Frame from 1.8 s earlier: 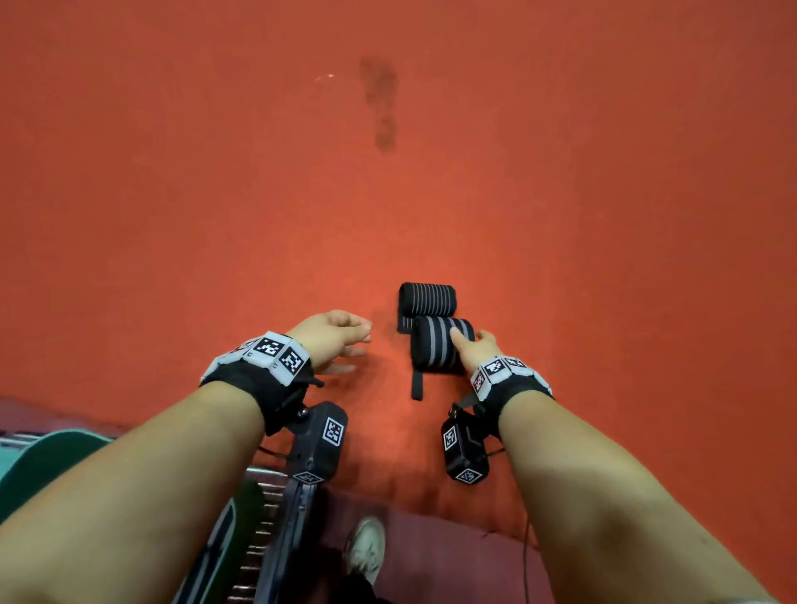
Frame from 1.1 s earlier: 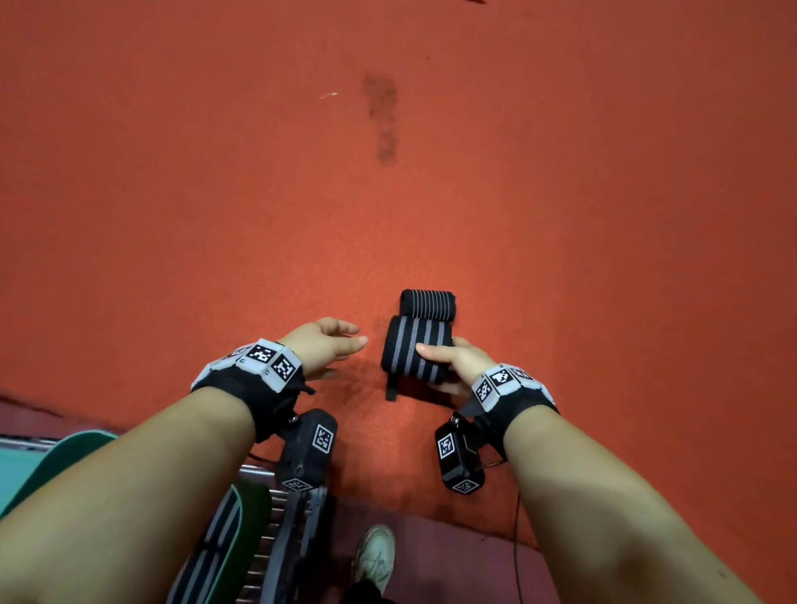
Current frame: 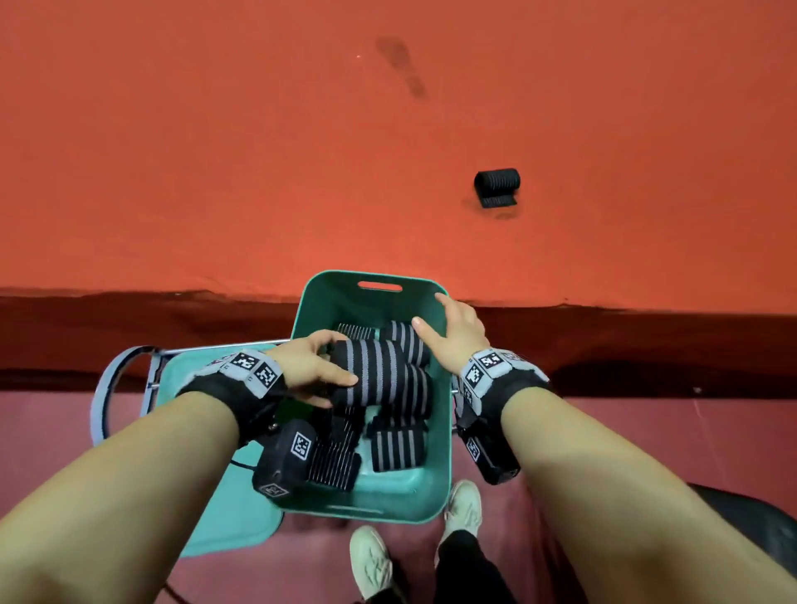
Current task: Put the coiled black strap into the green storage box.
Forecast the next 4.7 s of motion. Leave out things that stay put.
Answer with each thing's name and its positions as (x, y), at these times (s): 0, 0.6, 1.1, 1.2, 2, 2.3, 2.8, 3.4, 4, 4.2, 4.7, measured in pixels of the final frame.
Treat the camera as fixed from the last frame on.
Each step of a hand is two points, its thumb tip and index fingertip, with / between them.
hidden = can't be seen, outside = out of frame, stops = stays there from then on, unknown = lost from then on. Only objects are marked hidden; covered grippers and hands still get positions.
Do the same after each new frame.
coiled black strap with wide gray stripes: (367, 372) (389, 469) (389, 468) (391, 470) (389, 473) (390, 474) stops
left hand: (351, 384)/(354, 348) (375, 468)/(384, 437) (374, 460)/(380, 428) (371, 466)/(383, 435) (366, 463)/(380, 442) (380, 451)/(374, 445) (383, 460)/(376, 463) (395, 411)/(382, 439) (400, 412)/(385, 446) (401, 384)/(384, 414) (408, 272)/(405, 306)
right hand: (414, 318)/(435, 293) (408, 348)/(428, 309) (408, 346)/(428, 308) (408, 346)/(428, 308) (405, 344)/(427, 306) (405, 343)/(428, 306) (402, 343)/(424, 306) (405, 343)/(428, 307) (410, 342)/(432, 307) (419, 343)/(440, 307) (462, 263)/(488, 223)

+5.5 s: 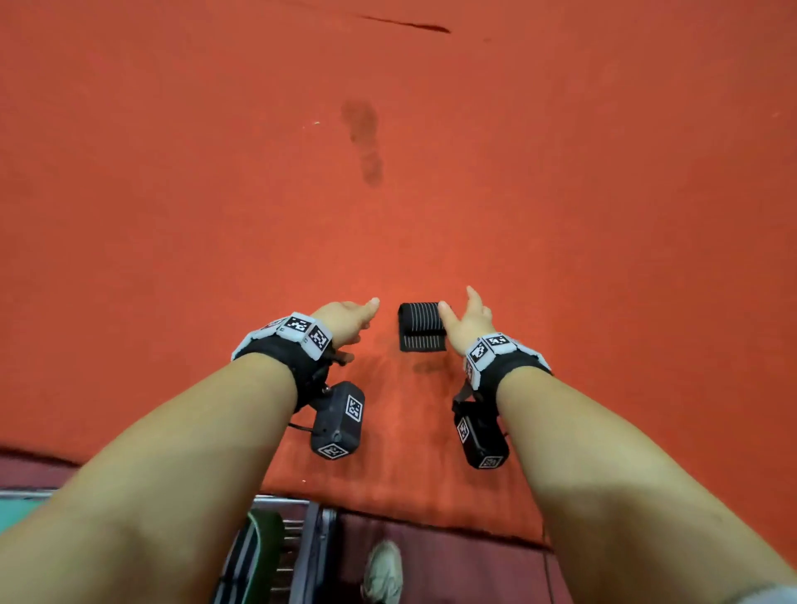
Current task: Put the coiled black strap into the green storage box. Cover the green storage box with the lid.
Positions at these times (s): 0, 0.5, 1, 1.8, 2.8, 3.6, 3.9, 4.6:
coiled black strap with thin stripes: (421, 320) (423, 321) (419, 327) (175, 512) (153, 536) (114, 589) stops
left hand: (377, 296)/(374, 319) (391, 313)/(384, 333) (368, 330)/(363, 336) outside outside/(39, 515) outside outside outside
right hand: (441, 303)/(469, 287) (430, 307)/(451, 307) (425, 330)/(438, 313) (186, 517)/(226, 475) (162, 550)/(202, 533) outside outside outside

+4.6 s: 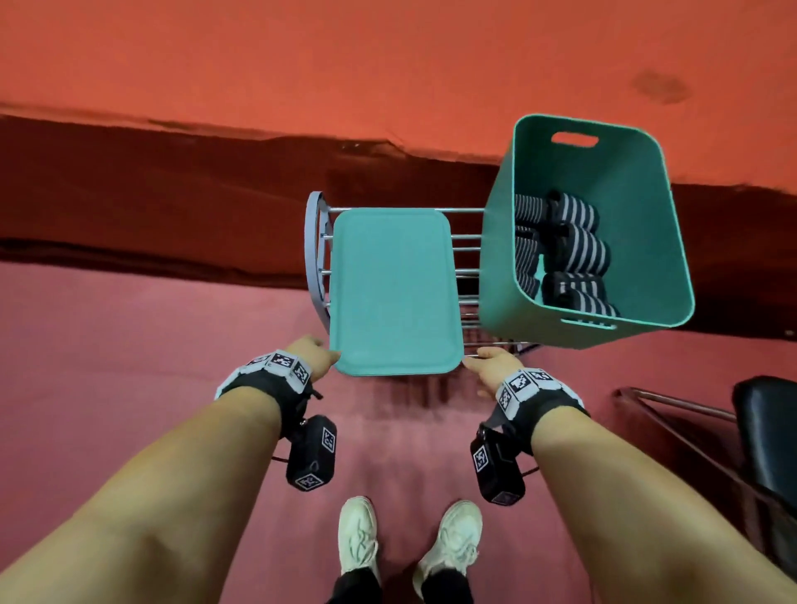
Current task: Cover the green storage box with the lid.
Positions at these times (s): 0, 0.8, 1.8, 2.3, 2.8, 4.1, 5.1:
green storage box lid: (395, 291) (392, 290) (444, 170) (639, 196) (638, 217) (613, 216) (596, 220)
left hand: (336, 353)/(317, 344) (347, 379)/(322, 307) (352, 323)/(326, 185) (539, 316)/(520, 201) (556, 320)/(526, 222) (550, 318)/(518, 238) (512, 244)/(509, 222)
right hand: (457, 358)/(475, 349) (428, 372)/(465, 310) (492, 334)/(549, 235) (672, 338)/(738, 250) (671, 337)/(707, 265) (653, 327)/(674, 267) (671, 240)/(654, 238)

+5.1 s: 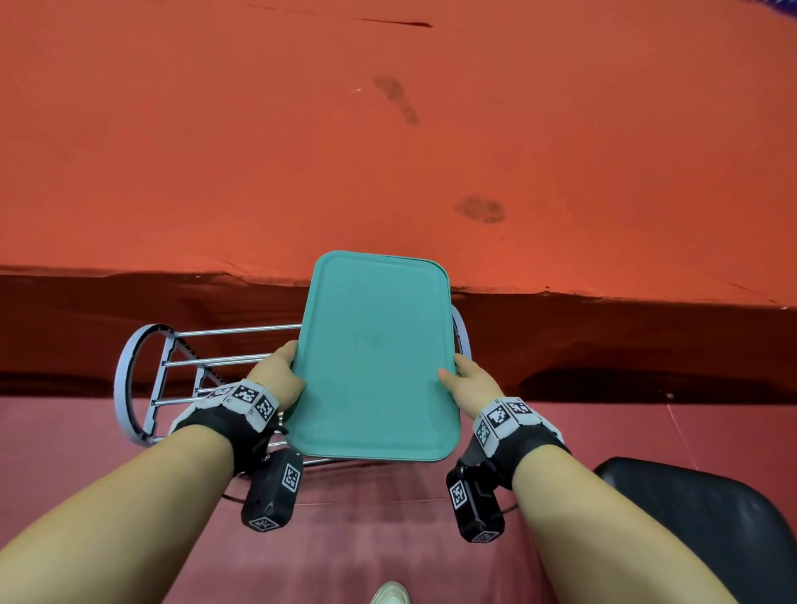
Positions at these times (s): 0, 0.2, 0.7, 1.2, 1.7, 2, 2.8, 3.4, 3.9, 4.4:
green storage box lid: (376, 351) (377, 353) (374, 354) (375, 357) (374, 360) (375, 367) (382, 355) (378, 351) stops
left hand: (299, 380)/(306, 355) (297, 394)/(306, 353) (295, 390)/(295, 337) (302, 375)/(287, 327) (308, 354)/(308, 331) (300, 351)/(297, 350) (303, 352)/(312, 323) (302, 349)/(311, 329) (305, 344)/(314, 314) (334, 430)/(353, 351)
right hand: (437, 367)/(435, 361) (440, 365)/(440, 354) (446, 359)/(441, 358) (448, 418)/(458, 412) (448, 423)/(452, 430) (451, 428)/(457, 427) (459, 421)/(464, 396) (449, 423)/(456, 401) (444, 407)/(455, 385) (406, 440)/(408, 358)

